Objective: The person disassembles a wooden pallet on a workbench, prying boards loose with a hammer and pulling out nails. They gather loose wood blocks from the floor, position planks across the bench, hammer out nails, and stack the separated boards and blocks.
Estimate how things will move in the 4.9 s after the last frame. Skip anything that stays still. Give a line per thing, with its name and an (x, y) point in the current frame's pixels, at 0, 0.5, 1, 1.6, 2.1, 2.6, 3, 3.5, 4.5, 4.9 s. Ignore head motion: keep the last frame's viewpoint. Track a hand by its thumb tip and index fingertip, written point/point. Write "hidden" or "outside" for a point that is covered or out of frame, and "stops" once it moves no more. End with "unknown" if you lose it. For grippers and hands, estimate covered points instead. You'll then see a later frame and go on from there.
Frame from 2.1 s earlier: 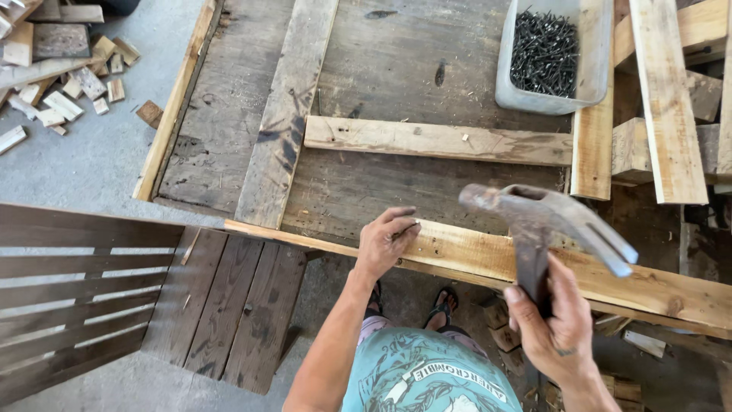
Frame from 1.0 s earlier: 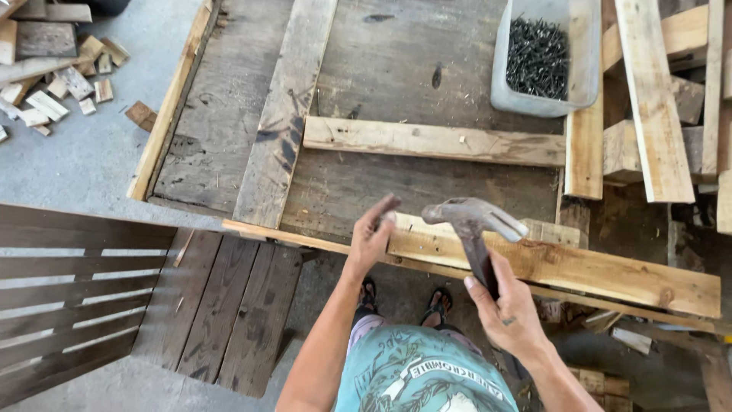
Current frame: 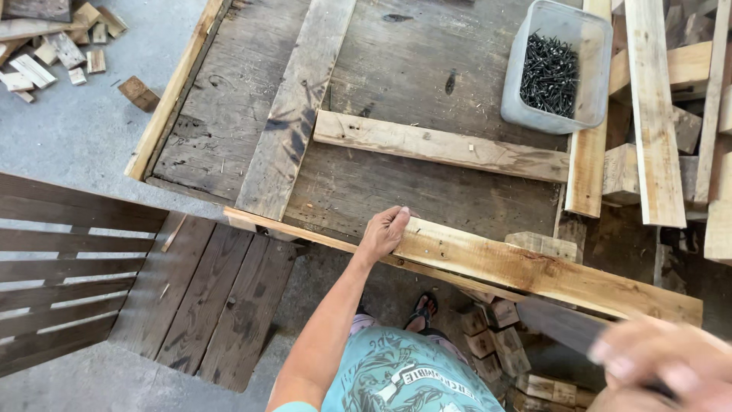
claw hammer: (583, 332) (676, 360) (543, 241) (544, 237) (504, 245) (448, 251) (559, 301) (497, 321) (643, 384) (640, 324)
light knotted wooden plank: (544, 274) (546, 274) (531, 262) (523, 255) (541, 263) (546, 261) (540, 262) (512, 260) (463, 259) (472, 263)
left hand: (407, 209)/(413, 216) (408, 210)/(413, 214) (408, 206)/(410, 212) (410, 209)/(417, 212) (405, 209)/(409, 209) (401, 262)/(404, 209) (402, 263)/(404, 211) (378, 261)/(382, 213) (377, 246)/(370, 223) (477, 240)/(466, 231)
right hand: (591, 331)/(589, 308) (579, 328)/(579, 322) (507, 310)/(519, 292) (507, 300)/(518, 297) (481, 300)/(493, 297) (444, 290)/(460, 286) (467, 290)/(478, 284) (473, 354)/(487, 348) (603, 387)/(608, 393) (615, 337)/(625, 333)

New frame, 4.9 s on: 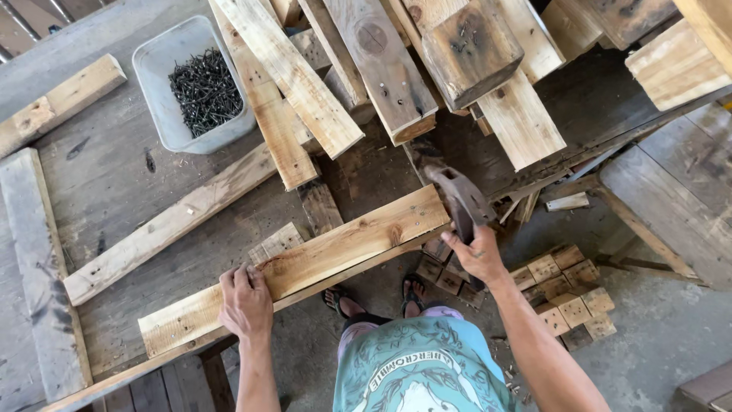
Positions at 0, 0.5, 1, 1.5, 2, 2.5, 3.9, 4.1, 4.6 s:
claw hammer: (460, 206) (486, 210) (516, 274) (508, 275) (510, 255) (487, 188) (457, 202) (587, 257) (700, 226)
dark nail: hidden hidden (377, 231) (383, 209) (401, 196) (407, 199) hidden (415, 204) (415, 204)
left hand: (250, 266)/(244, 263) (241, 270)/(247, 271) (375, 237)/(377, 230) (384, 213)/(381, 205) (407, 198)/(400, 196) (410, 204)/(405, 201) (366, 208)/(359, 219) stops
right hand: (448, 235)/(457, 223) (469, 242)/(475, 222) (498, 309)/(500, 297) (494, 312)/(496, 302) (494, 292)/(503, 284) (480, 242)/(494, 208) (465, 252)/(471, 237) (583, 243)/(600, 216) (583, 235)/(595, 216)

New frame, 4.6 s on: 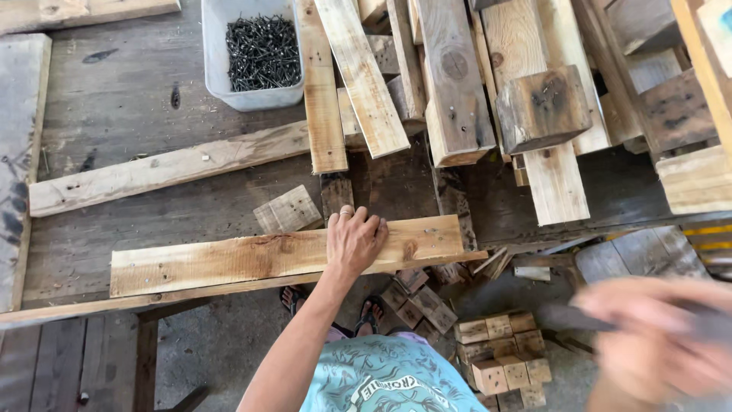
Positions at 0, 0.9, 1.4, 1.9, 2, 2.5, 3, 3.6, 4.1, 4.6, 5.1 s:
claw hammer: (698, 326) (451, 235) (448, 236) (448, 239) (451, 242) (450, 253) (449, 255) (453, 251) (453, 247) (459, 243) (454, 242)
light knotted wooden plank: (288, 254) (288, 254) (288, 254) (288, 254) (288, 254) (288, 254) (292, 253) (298, 252) (299, 251) (314, 245) (313, 243)
small wooden block: (287, 212) (287, 212) (287, 212) (287, 191) (285, 190) (294, 229) hidden hidden hidden hidden hidden
left hand: (384, 222)/(372, 230) (382, 219)/(372, 225) (384, 220)/(373, 223) (292, 206)/(278, 167) (292, 211)/(282, 167) (292, 225)/(298, 219) (281, 255)/(274, 235) (285, 242)/(269, 237) (283, 228)/(272, 218) (260, 273)/(253, 280) (246, 260)/(238, 245)
right hand: (593, 306)/(604, 292) (455, 284)/(467, 279) (445, 282)/(458, 274) (431, 282)/(444, 278) (429, 282)/(444, 279) (423, 287)/(439, 286) (421, 288)/(439, 286) (430, 288)/(446, 285) (433, 285)/(446, 282) (434, 277)/(445, 279) (430, 273)/(442, 275)

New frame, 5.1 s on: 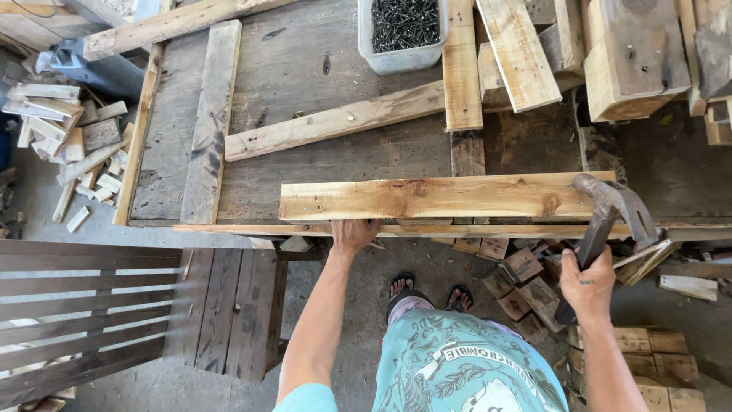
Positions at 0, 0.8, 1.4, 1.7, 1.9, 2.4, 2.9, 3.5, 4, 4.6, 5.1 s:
claw hammer: (603, 217) (592, 216) (599, 216) (600, 216) (602, 218) (615, 212) (601, 243) (531, 241) (487, 233) (546, 271) (538, 271)
light knotted wooden plank: (446, 198) (432, 199) (439, 198) (438, 198) (437, 198) (440, 202) (440, 202) (440, 202) (440, 202) (433, 209) (436, 210)
left hand: (377, 211)/(372, 197) (500, 216)/(494, 211) (408, 240)/(386, 220) (416, 234)/(398, 213) (416, 239)/(396, 217) (391, 263)/(391, 249) (435, 200)/(436, 190) (443, 210)/(441, 191) (443, 219)/(440, 189) (409, 236)/(410, 187) (410, 238)/(409, 187)
right hand: (567, 250)/(582, 254) (560, 253)/(574, 254) (562, 252)/(576, 252) (562, 252)/(576, 252) (563, 251)/(575, 252) (573, 252)/(586, 255) (556, 291)/(567, 289) (496, 298)/(510, 294) (476, 288)/(490, 285) (510, 325)/(519, 326) (504, 326)/(515, 327)

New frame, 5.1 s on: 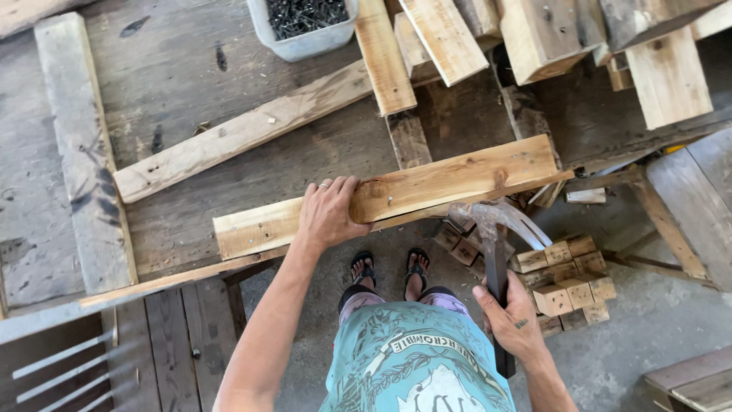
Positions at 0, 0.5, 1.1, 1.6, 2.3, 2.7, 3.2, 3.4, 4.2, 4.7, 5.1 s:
claw hammer: (492, 231) (480, 231) (486, 229) (549, 225) (482, 194) (449, 223) (471, 199) (449, 207) (604, 239) (445, 217) (591, 280)
right hand: (476, 289)/(484, 287) (468, 290)/(476, 285) (469, 285)/(476, 282) (514, 289)/(515, 269) (464, 256)/(476, 255) (447, 281)/(454, 275) (459, 259)/(471, 256) (451, 264)/(466, 258) (531, 290)/(535, 273) (452, 259)/(464, 247) (662, 311)/(653, 274)

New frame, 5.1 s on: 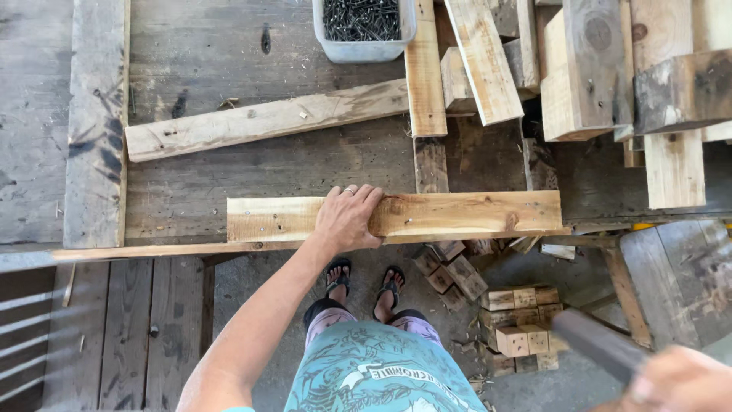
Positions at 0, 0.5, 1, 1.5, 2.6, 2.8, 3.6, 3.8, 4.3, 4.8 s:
claw hammer: (600, 343) (571, 331) (647, 292) (494, 257) (436, 262) (438, 264) (482, 243) (487, 242) (475, 226) (500, 226)
left hand: (377, 243)/(378, 191) (381, 242)/(377, 186) (382, 244)/(375, 176) (376, 236)/(372, 173) (358, 22)/(360, 30) (359, 8)/(359, 6) (390, 211)/(392, 197) (400, 202)/(399, 194) (398, 200)/(398, 193) (381, 209)/(390, 198)
right hand: (664, 386)/(658, 350) (594, 322)/(598, 308) (562, 293)/(572, 283) (462, 287)/(469, 280) (415, 266)/(423, 257) (412, 282)/(419, 273) (455, 295)/(460, 296) (464, 296)/(469, 298) (458, 284)/(462, 280) (473, 283)/(480, 262)

